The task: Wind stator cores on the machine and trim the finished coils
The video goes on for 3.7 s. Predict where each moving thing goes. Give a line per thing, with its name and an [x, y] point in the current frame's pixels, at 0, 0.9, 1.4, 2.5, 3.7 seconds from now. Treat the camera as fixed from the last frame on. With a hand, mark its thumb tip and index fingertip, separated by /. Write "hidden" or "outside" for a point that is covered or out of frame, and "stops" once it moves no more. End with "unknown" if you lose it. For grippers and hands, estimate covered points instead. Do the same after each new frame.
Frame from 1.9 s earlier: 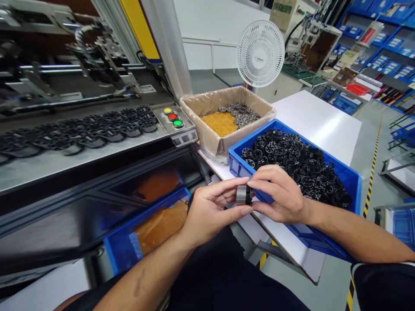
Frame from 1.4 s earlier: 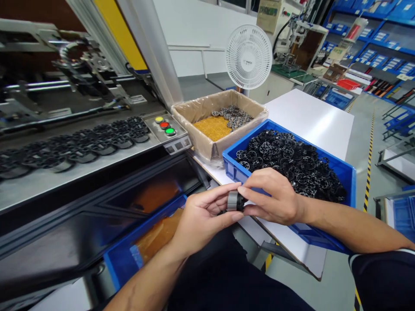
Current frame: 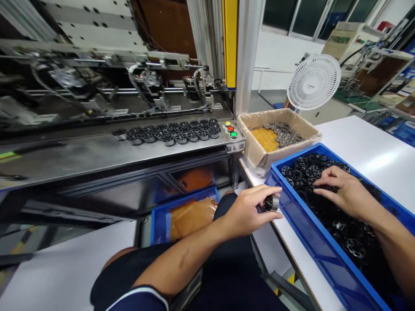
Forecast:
grey metal stator core: [273, 202] [287, 214] [287, 215] [289, 222] [143, 148]
black plastic end cap: hidden [295, 217] [295, 218] [295, 227] hidden
left hand: [285, 219]/[287, 194] [297, 235]/[296, 203] [298, 239]/[299, 207] [293, 247]/[298, 212] [156, 150]/[152, 143]
right hand: [316, 188]/[314, 186] [299, 223]/[299, 213] [298, 229]/[297, 213] [300, 239]/[297, 218] [289, 224]/[282, 207]

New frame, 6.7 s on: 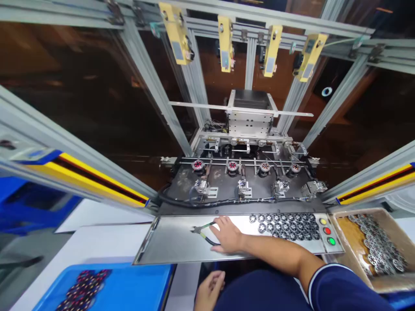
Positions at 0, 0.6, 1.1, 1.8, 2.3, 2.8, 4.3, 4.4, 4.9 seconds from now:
green and black wire cutters: [205, 232] [200, 226] [166, 174] [180, 174] [180, 173] [216, 181] [242, 200] [258, 191] [264, 179]
left hand: [224, 274]/[225, 278] [219, 247]/[220, 249] [220, 238]/[216, 242] [219, 237]/[215, 244] [219, 239]/[215, 242] [219, 235]/[214, 232] stops
right hand: [210, 251]/[210, 228] [202, 235]/[201, 238] [159, 181]/[166, 180] [173, 177]/[176, 178] [170, 178]/[172, 178] [210, 185]/[209, 183] [247, 202]/[237, 202] [259, 190]/[253, 187] [264, 178]/[262, 180]

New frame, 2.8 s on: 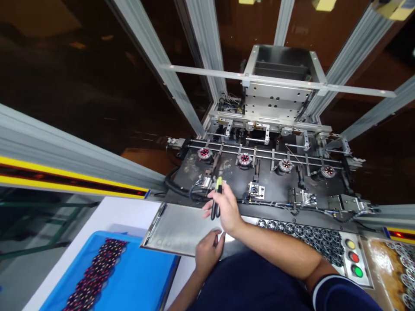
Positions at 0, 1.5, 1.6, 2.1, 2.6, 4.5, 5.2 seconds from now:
green and black wire cutters: [218, 194] [249, 229] [273, 210] [281, 189] [281, 187] [326, 195] [317, 244]
right hand: [212, 193]/[213, 187] [258, 244]/[244, 231] [278, 215]/[268, 203] [285, 188]/[281, 188] [287, 186]/[282, 186] [337, 194]/[327, 190] [335, 260]/[309, 231]

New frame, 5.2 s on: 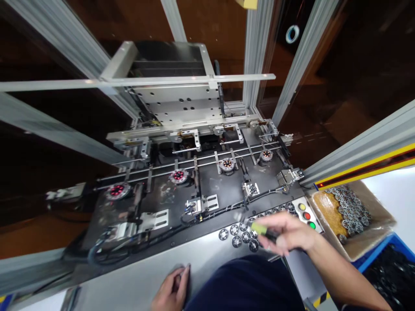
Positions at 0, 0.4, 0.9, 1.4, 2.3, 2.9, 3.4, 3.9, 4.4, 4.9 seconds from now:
green and black wire cutters: [264, 231] [184, 264] [189, 265] stops
red wire wound stator: [117, 190] [117, 190] [117, 190] [113, 192] [123, 188] [117, 190] [111, 192] [122, 299] [138, 294] [138, 294]
red wire wound stator: [179, 176] [179, 176] [179, 176] [177, 174] [182, 173] [177, 210] [201, 258] [159, 276] [151, 276] [151, 276]
left hand: [187, 275]/[184, 270] [173, 283]/[194, 289] [167, 297]/[176, 295] [109, 207]/[106, 189] [123, 192]/[124, 185] unknown
right hand: [270, 243]/[248, 225] [180, 291]/[185, 263] [196, 270]/[194, 266] [184, 180]/[175, 174] [176, 182]/[174, 176] [165, 222]/[171, 221] [191, 278]/[197, 275] [152, 293]/[150, 289] [218, 230]/[210, 222] [272, 156]/[270, 150]

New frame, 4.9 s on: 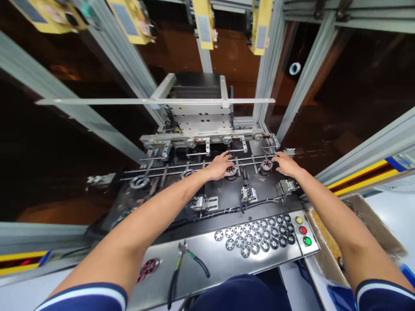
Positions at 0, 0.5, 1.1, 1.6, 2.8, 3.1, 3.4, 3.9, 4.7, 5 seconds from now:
copper wire wound stator: [230, 168] [231, 171] [232, 167] [212, 204] [174, 226] [159, 230] [113, 280] [127, 296] [128, 293] [128, 292]
copper wire wound stator: [267, 164] [266, 167] [267, 166] [267, 165] [268, 162] [269, 161] [241, 190] [147, 281] stops
unwound stator core with black caps: hidden hidden hidden hidden hidden hidden hidden hidden [217, 243] [132, 291]
left hand: [228, 175]/[233, 168] [228, 176]/[231, 171] [232, 174]/[233, 175] [213, 209]/[204, 206] [178, 232]/[162, 216] [164, 239]/[139, 226] [127, 281]/[100, 275] [134, 299]/[120, 289] [142, 292]/[139, 277] [97, 298]/[148, 252]

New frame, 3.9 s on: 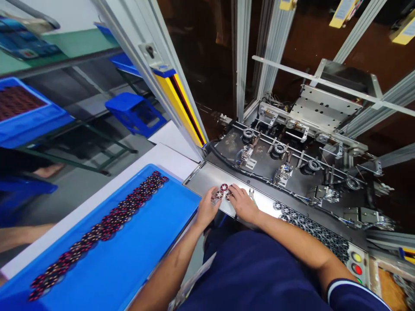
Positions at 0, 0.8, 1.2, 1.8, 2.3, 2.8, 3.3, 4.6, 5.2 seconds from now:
unwound stator core with black caps: hidden [273, 210] [263, 195] [273, 202] [276, 213] [255, 210] [248, 129] [247, 131] [251, 135]
left hand: [220, 200]/[216, 188] [242, 200]/[241, 191] [261, 185]/[268, 181] [269, 205]/[270, 191] [277, 223]/[278, 206] [246, 216]/[251, 199] [218, 190]/[209, 181] [223, 190]/[212, 181] [249, 207]/[244, 192]
right hand: [233, 202]/[229, 199] [272, 213]/[271, 210] [263, 204]/[259, 194] [281, 209]/[280, 199] [288, 217]/[276, 214] [265, 208]/[258, 216] [244, 131]/[243, 128] [251, 141]/[246, 131] [284, 227]/[280, 225]

